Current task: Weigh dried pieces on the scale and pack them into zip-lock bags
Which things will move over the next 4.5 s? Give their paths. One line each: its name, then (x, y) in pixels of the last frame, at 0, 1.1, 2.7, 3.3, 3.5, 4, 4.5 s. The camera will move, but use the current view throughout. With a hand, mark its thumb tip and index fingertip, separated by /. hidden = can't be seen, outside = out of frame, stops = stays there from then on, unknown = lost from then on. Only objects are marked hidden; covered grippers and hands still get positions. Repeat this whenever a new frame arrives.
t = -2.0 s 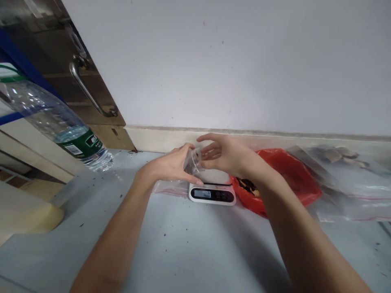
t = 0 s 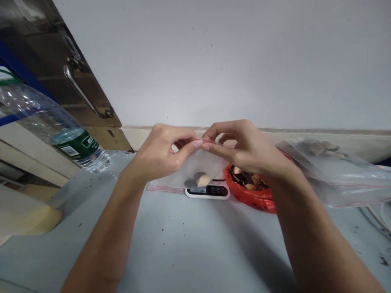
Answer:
clear zip-lock bag: (199, 169) (252, 159) (336, 154) stops
red plastic bag of dried pieces: (257, 186) (257, 186) (257, 186) (275, 177) (276, 177) (274, 180) (270, 176)
left hand: (200, 141)/(195, 156) (249, 137)/(267, 135) (230, 167)/(232, 170) (239, 181)/(243, 190) (241, 185)/(243, 198) (231, 184)/(241, 199) (232, 185)/(243, 197)
right hand: (195, 145)/(205, 154) (256, 145)/(245, 153) (258, 189)/(251, 167) (262, 181)/(256, 177) (263, 178)/(253, 167) (271, 184)/(255, 176) (250, 183)/(245, 167)

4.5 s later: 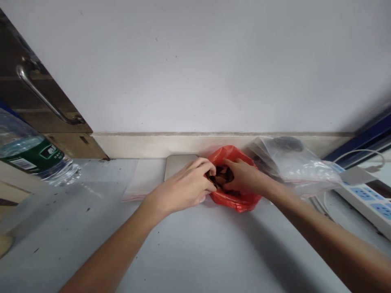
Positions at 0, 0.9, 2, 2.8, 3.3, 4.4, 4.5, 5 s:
clear zip-lock bag: (144, 178) (144, 178) (144, 184) (143, 162) (143, 182) stops
handful of brown dried pieces: (224, 174) (230, 150) (181, 171) (177, 172) (174, 173) stops
red plastic bag of dried pieces: (234, 179) (217, 178) stops
left hand: (204, 189)/(214, 200) (190, 167)/(195, 161) (139, 200)/(144, 193) (143, 156)/(134, 150) (125, 186)/(143, 178) (127, 188)/(144, 182) stops
right hand: (223, 185)/(220, 169) (218, 164)/(214, 161) (187, 163)/(182, 157) (161, 168)/(155, 170) (193, 171)/(189, 175) (178, 166)/(165, 166) (179, 167)/(165, 170) (178, 151)/(173, 150)

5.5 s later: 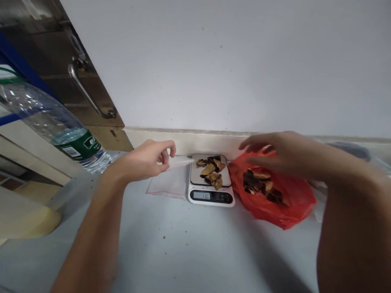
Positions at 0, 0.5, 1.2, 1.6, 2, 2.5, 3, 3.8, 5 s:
clear zip-lock bag: (175, 165) (176, 161) (187, 157) (180, 163) (179, 163) (177, 165) (178, 166) (175, 165) (182, 169)
left hand: (164, 167)/(168, 162) (178, 153)/(171, 149) (199, 180)/(194, 129) (185, 183)/(184, 144) (183, 182)/(184, 146) (183, 185)/(183, 150) (182, 184)/(184, 151) (179, 181)/(181, 150) (185, 190)/(190, 157)
right hand: (245, 160)/(238, 158) (189, 154)/(188, 157) (194, 150)/(203, 154) unknown

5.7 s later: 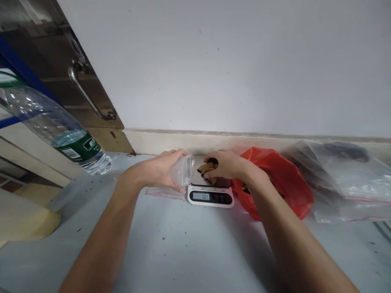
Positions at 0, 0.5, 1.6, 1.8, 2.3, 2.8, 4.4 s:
clear zip-lock bag: (182, 171) (189, 176) (188, 164) (214, 170) (208, 167) (213, 177) (242, 169)
handful of brown dried pieces: (208, 168) (208, 167) (184, 182) (216, 188) (207, 184) (214, 191) (234, 187)
left hand: (186, 193)/(188, 160) (195, 199)/(191, 164) (199, 148)/(203, 144) (195, 143)/(194, 144) (195, 137)/(191, 143) (214, 156)/(211, 164) (260, 136)/(269, 144)
right hand: (208, 178)/(204, 170) (209, 174)/(207, 169) (206, 154)/(208, 156) (209, 149)/(217, 152) (215, 151)/(232, 152) (204, 159)/(212, 165) (240, 168)/(234, 172)

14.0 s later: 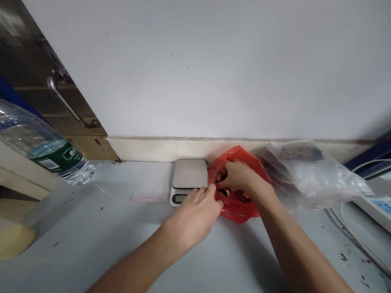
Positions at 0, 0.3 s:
right hand: (218, 187)/(221, 186) (219, 181)/(219, 176)

